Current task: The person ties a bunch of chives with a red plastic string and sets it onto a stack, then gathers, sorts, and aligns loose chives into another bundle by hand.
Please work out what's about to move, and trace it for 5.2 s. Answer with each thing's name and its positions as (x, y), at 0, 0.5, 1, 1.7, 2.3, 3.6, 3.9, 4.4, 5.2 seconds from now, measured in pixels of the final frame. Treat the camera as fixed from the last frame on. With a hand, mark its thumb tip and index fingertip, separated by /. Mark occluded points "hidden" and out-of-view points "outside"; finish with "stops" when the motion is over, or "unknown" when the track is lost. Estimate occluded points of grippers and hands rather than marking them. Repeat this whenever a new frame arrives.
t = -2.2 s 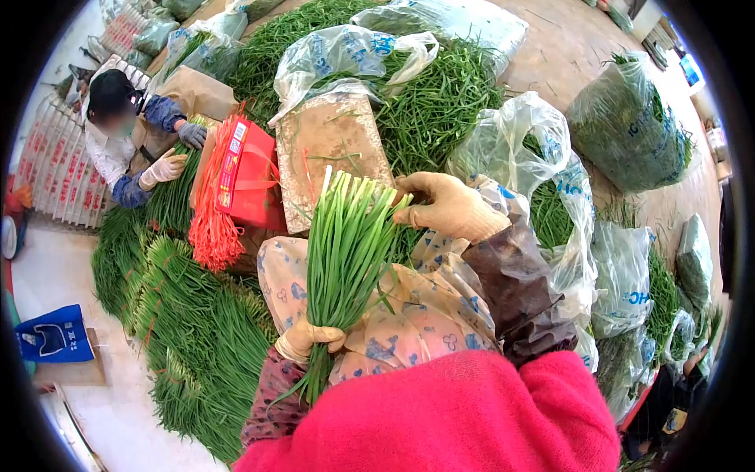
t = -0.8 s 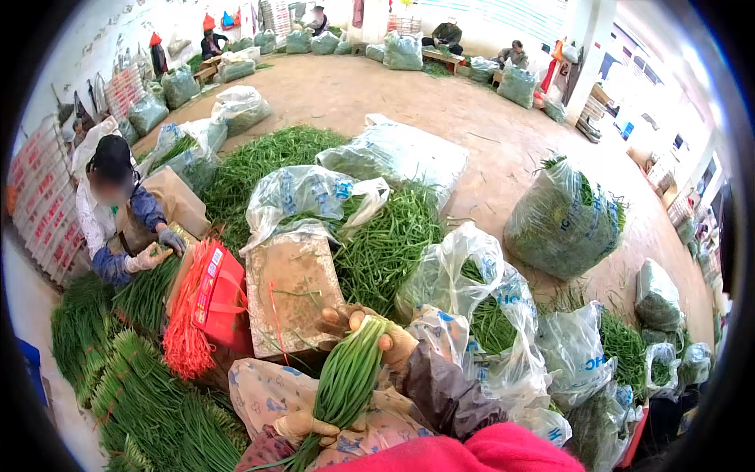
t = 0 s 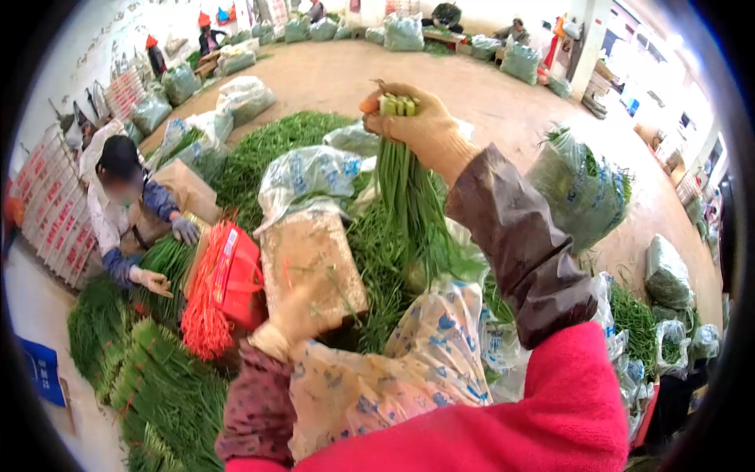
first bunch of chives: (410, 189) (352, 262) (277, 294) (366, 289) (398, 271) (348, 265) stops
second bunch of chives: hidden hidden hidden hidden hidden hidden hidden (328, 179) (354, 170)
red plastic string: (281, 257) (281, 257) (281, 257) (288, 284) (308, 286) (308, 295) (306, 241) stops
clear plastic bag with blue print: (309, 179) (309, 179) (309, 179) (309, 179) (309, 179) (309, 179) (328, 166) (342, 158) (367, 167)
left hand: (337, 313)/(329, 269) (381, 234)/(319, 168) (248, 252)/(233, 234) (309, 309)/(300, 302) (305, 294)/(298, 297) (319, 305)/(312, 296) (321, 238)/(322, 228) (362, 181)/(362, 172) (359, 184)/(359, 169)
right hand: (369, 124)/(367, 102) (282, 181)/(297, 160) (408, 345)/(389, 314) (359, 303)/(363, 281) (382, 262)/(389, 255) (352, 229)/(356, 216) (354, 194)/(355, 191) (374, 156)/(373, 137) (378, 173)/(379, 169)

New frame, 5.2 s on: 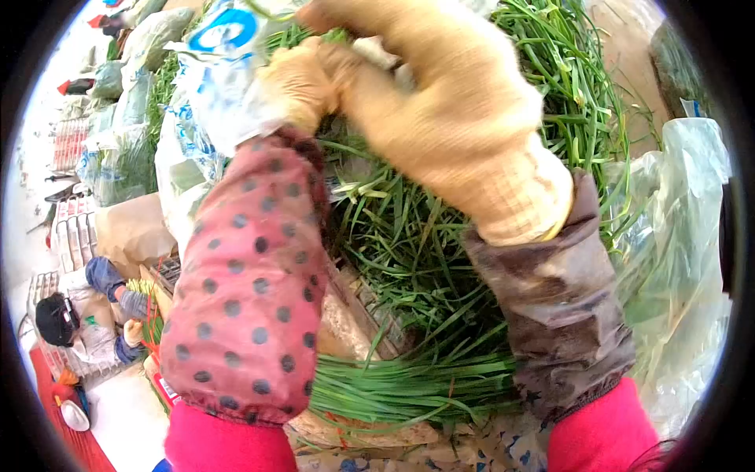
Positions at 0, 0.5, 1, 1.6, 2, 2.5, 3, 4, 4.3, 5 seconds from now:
second bunch of chives: (304, 42) (253, 88) (229, 183) hidden hidden hidden hidden hidden hidden outside
clear plastic bag with blue print: (230, 77) (213, 146) stops
left hand: (333, 75)/(312, 35) (283, 127)/(257, 87) (266, 260)/(241, 200) (360, 413)/(321, 360) unknown
right hand: (339, 59)/(339, 24) (259, 176)/(307, 56) (202, 230)/(187, 168) unknown

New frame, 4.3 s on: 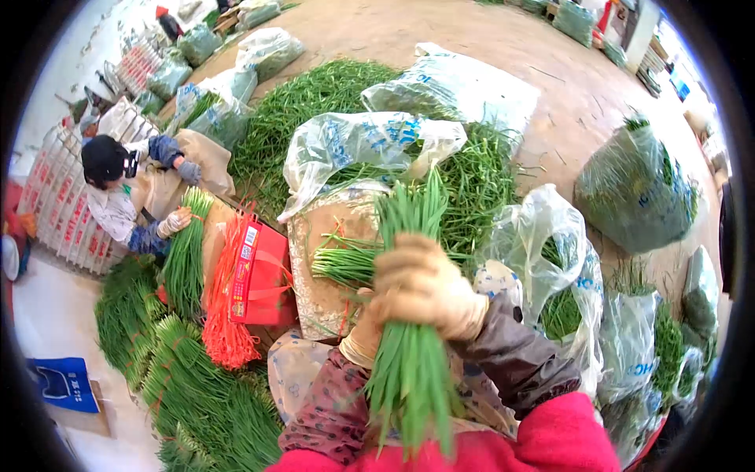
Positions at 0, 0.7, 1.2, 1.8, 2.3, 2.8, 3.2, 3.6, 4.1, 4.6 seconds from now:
second bunch of chives: (410, 301) (359, 335) (369, 397) (345, 400) (345, 427) (351, 443) (351, 427) (314, 410) (325, 411) (328, 414)
left hand: (392, 293)/(427, 278) (364, 403)/(382, 365) (357, 454)/(363, 431) (344, 454)/(346, 434) outside/(336, 453) outside/(330, 456) outside/(332, 450) (302, 471)/(320, 443) outside/(337, 446) outside/(340, 447)
right hand: (390, 316)/(378, 306) (410, 409)/(378, 375) (451, 292)/(442, 286) (389, 380)/(389, 373) (447, 321)/(443, 314) (328, 456)/(321, 432) (380, 380)/(379, 373) (453, 344)/(455, 325) (339, 331)/(340, 318) (386, 378)/(377, 367)

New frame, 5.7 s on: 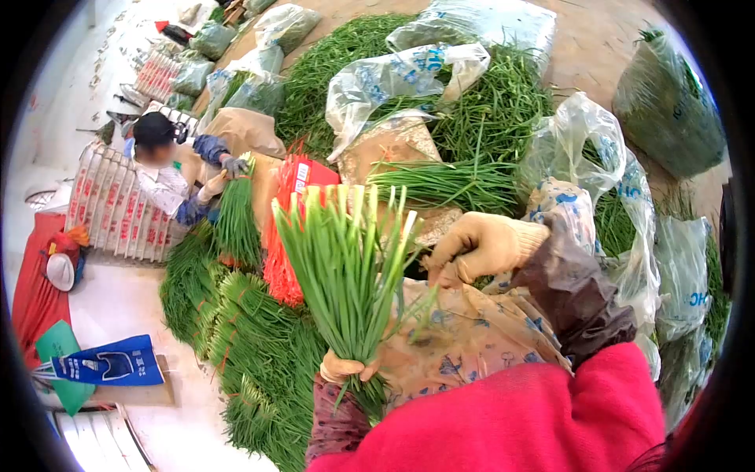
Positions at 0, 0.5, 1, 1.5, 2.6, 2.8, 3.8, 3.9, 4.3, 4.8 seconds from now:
second bunch of chives: (346, 289) (405, 301) (437, 285) (418, 288) (409, 305) (404, 306) (380, 299) (371, 293) (374, 300) (357, 287)
left hand: (358, 367)/(379, 333) (406, 381)/(427, 349) (424, 366)/(460, 345) (413, 361)/(433, 346) (413, 363)/(423, 354) (413, 363)/(423, 355) (388, 359)/(402, 354) (382, 357)/(396, 352) (380, 369)/(397, 358) (374, 357)/(390, 333)
right hand: (447, 283)/(435, 280) (482, 258)/(471, 258) (501, 237)/(491, 234) (469, 243)/(453, 173) (450, 269)/(443, 223) (426, 268)/(427, 233) (490, 230)/(488, 211) (470, 239)/(471, 236) (430, 246)/(429, 248) (475, 232)/(449, 238)

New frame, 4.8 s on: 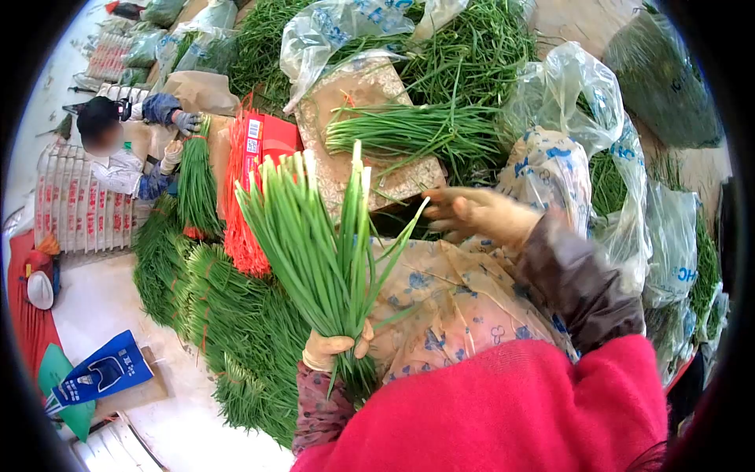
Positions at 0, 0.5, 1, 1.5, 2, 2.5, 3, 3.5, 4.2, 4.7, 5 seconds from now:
second bunch of chives: (321, 262) (419, 271) (431, 290) (428, 296) (425, 293) (418, 292) (425, 291) (420, 285) (432, 291) (425, 301) (429, 287)
left hand: (348, 344)/(364, 311) (396, 330)/(379, 285) (404, 355)/(394, 305) (402, 333)/(369, 218) (431, 317)/(430, 274) (425, 310)/(413, 278) (429, 311)/(423, 283) (428, 307)/(424, 280) (428, 305)/(428, 287) (429, 303)/(426, 288) (421, 311)/(422, 287)
right hand: (460, 195)/(427, 197) (436, 163)/(389, 186) (445, 177)/(396, 211) (429, 173)/(382, 236) (468, 262)/(470, 243) (458, 264)/(453, 246) (499, 163)/(492, 152) (428, 203)/(418, 173) (435, 230)/(430, 224) (416, 264)/(405, 256) (433, 142)/(426, 130)

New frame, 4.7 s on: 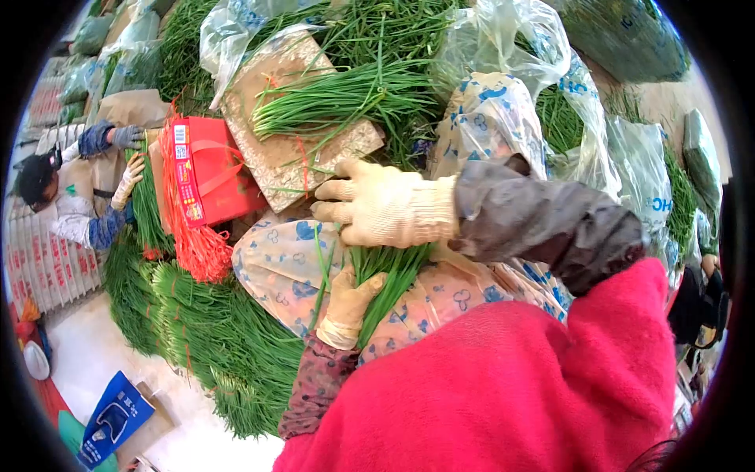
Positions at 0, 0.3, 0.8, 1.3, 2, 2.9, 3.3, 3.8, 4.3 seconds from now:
second bunch of chives: (380, 274) (379, 258) (361, 268) (365, 270) (359, 272) (376, 260) (376, 267) (380, 255) (383, 264)
left hand: (383, 275)/(379, 259) (374, 286)/(373, 259) (339, 283)/(346, 265) (341, 290)/(352, 264) (355, 288)/(354, 264) (369, 279)/(361, 252) (372, 277)/(363, 249) (378, 270)/(377, 247) (353, 272)/(369, 248)
right hand: (356, 237)/(343, 232) (345, 102)/(339, 92) (402, 202)/(392, 189) (418, 167)/(415, 143) (387, 233)/(381, 211) (385, 21)/(381, 10) (350, 236)/(349, 221) (347, 158)/(335, 134) (366, 201)/(363, 188)

